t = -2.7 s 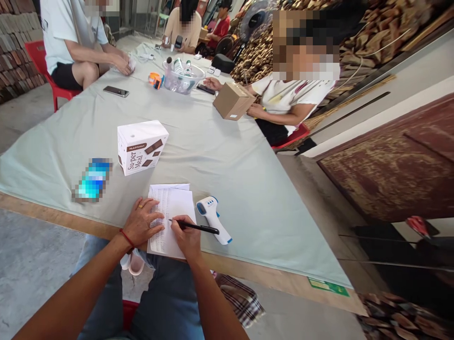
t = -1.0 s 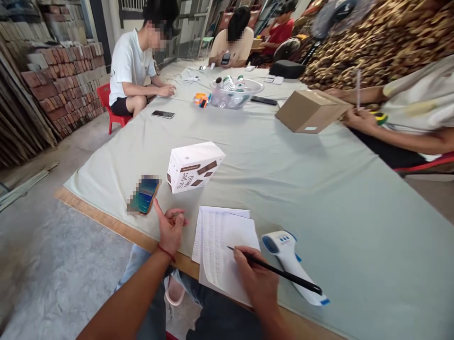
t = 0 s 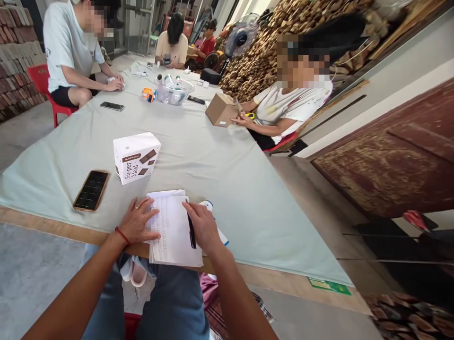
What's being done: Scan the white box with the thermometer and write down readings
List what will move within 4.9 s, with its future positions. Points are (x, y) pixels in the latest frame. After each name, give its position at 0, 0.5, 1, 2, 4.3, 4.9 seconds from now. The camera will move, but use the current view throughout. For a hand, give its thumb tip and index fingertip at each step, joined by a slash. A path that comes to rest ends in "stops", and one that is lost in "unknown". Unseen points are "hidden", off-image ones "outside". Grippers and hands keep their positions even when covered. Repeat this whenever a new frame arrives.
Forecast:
black pen: (191, 228) (178, 223) stops
white and blue infrared thermometer: (211, 215) (205, 213) (204, 215) (154, 179) (207, 233) (202, 232)
white Super Meal box: (136, 158) (136, 158) (136, 158) (144, 171) (144, 156) (147, 158)
left hand: (157, 237)/(158, 213) (155, 231)/(156, 204) (146, 210)/(133, 186) (132, 181)/(131, 176) (135, 174)/(121, 162) (156, 227)/(155, 202)
right hand: (189, 215)/(180, 203) (206, 215)/(213, 205) (199, 217)/(202, 214) (147, 185)/(148, 192) (199, 233)/(192, 239) (192, 235)/(187, 239)

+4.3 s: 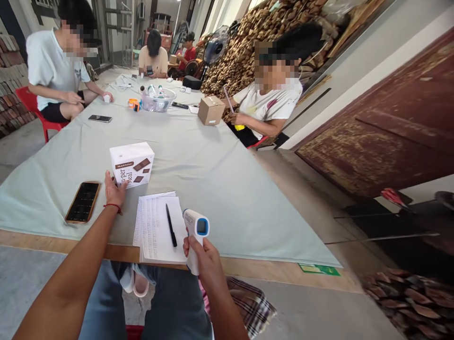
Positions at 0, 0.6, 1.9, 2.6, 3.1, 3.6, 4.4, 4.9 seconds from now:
black pen: (171, 226) (171, 226) (170, 215) (181, 237) stops
white and blue infrared thermometer: (196, 233) (191, 233) (194, 219) stops
left hand: (127, 183)/(112, 172) (151, 233)/(148, 208) (154, 235)/(150, 209) (155, 232)/(155, 217) stops
right hand: (189, 235)/(185, 241) (183, 237)/(180, 241) (171, 221)/(172, 214) (172, 226)/(169, 221) (167, 232)/(166, 233) stops

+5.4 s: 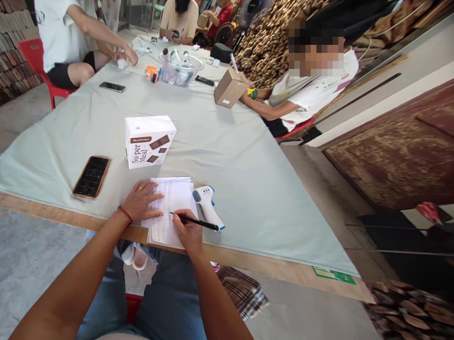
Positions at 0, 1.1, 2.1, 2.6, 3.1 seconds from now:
black pen: (195, 221) (198, 228) (176, 204) stops
white and blue infrared thermometer: (207, 205) (207, 205) (202, 199) (196, 193) (160, 183)
white Super Meal box: (150, 142) (150, 142) (145, 143) (142, 144) (151, 155)
right hand: (176, 215)/(174, 216) (183, 213)/(179, 212) (198, 208)/(207, 201) (183, 201)/(184, 200) (152, 187)/(153, 196)

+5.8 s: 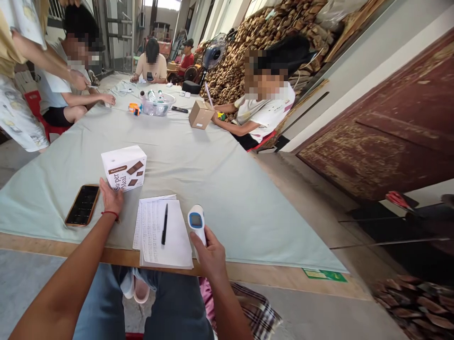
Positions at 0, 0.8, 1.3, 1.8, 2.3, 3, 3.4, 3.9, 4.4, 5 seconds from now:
black pen: (165, 225) (165, 225) (165, 232) (176, 239) (184, 235) (182, 240) (181, 240) (183, 239) stops
white and blue infrared thermometer: (197, 225) (187, 210) (192, 222) stops
right hand: (191, 231)/(194, 223) (180, 218)/(181, 215) (174, 224)/(168, 215) (175, 228)/(166, 224) (168, 232)/(170, 233) (165, 237)/(164, 238) stops

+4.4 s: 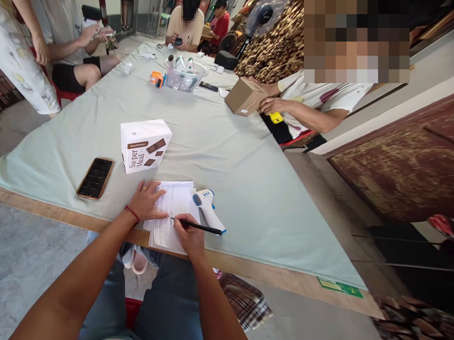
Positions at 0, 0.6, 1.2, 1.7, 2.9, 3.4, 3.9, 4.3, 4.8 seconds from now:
black pen: (197, 226) (199, 227) (198, 226) (198, 226) (200, 237) (180, 217) stops
white and blue infrared thermometer: (208, 210) (208, 210) (208, 210) (208, 210) (208, 210) (202, 199) (198, 187) (157, 177) (156, 179)
white Super Meal box: (145, 146) (145, 146) (145, 146) (145, 146) (145, 146) (141, 144) (138, 142) (148, 150) (149, 150)
left hand: (166, 217)/(165, 194) (166, 217)/(165, 193) (166, 217)/(165, 193) (166, 217)/(165, 194) (165, 215)/(164, 194) (136, 175)/(122, 161) (132, 158)/(122, 146) (137, 161)/(134, 156) (138, 161)/(136, 157)
right hand: (176, 220)/(175, 222) (177, 220)/(176, 222) (177, 221)/(176, 222) (177, 220)/(176, 222) (190, 216)/(185, 209) (198, 204)/(205, 194) (190, 195)/(187, 197) (150, 184)/(150, 191) (149, 185)/(148, 194)

